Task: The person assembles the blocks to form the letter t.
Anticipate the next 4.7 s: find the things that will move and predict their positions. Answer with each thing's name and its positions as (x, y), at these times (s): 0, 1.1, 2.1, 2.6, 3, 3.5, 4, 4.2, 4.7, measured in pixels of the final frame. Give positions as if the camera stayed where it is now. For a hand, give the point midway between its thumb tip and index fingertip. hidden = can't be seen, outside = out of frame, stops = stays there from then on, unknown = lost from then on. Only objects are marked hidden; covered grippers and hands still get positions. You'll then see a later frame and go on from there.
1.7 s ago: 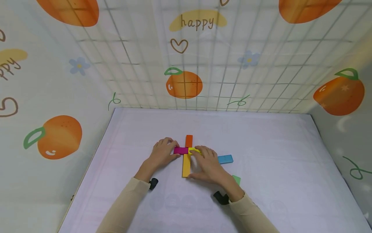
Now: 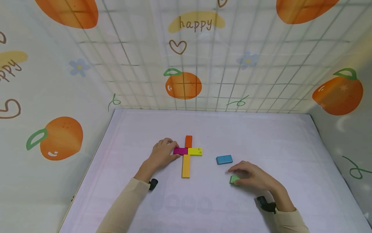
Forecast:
green square block: (234, 179) (235, 180) (235, 178) (235, 178) (233, 178) (224, 177) (215, 177) (211, 177) (199, 178)
right hand: (232, 176) (234, 180) (233, 178) (233, 178) (232, 178) (224, 178) (214, 180) (209, 180) (198, 180)

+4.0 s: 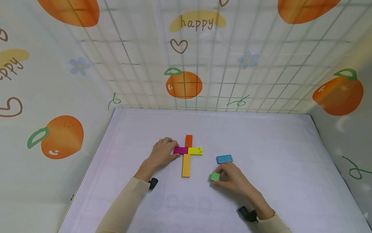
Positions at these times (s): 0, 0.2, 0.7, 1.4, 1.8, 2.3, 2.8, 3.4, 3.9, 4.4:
green square block: (215, 177) (211, 177) (200, 177) (192, 183) stops
right hand: (214, 179) (210, 179) (198, 180) (190, 184) (189, 185) (187, 185) (187, 185) (187, 185) (191, 185) (197, 181)

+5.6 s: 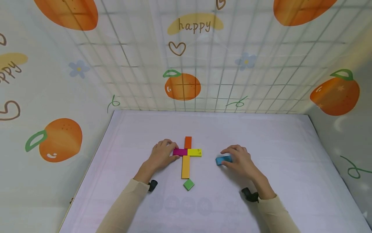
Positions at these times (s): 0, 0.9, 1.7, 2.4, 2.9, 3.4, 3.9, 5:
blue rectangular block: (224, 160) (223, 160) (220, 165) (212, 173) (207, 180) (204, 185) (203, 189) (202, 189)
right hand: (221, 158) (222, 161) (218, 165) (210, 174) (205, 182) (202, 187) (201, 190) (200, 190)

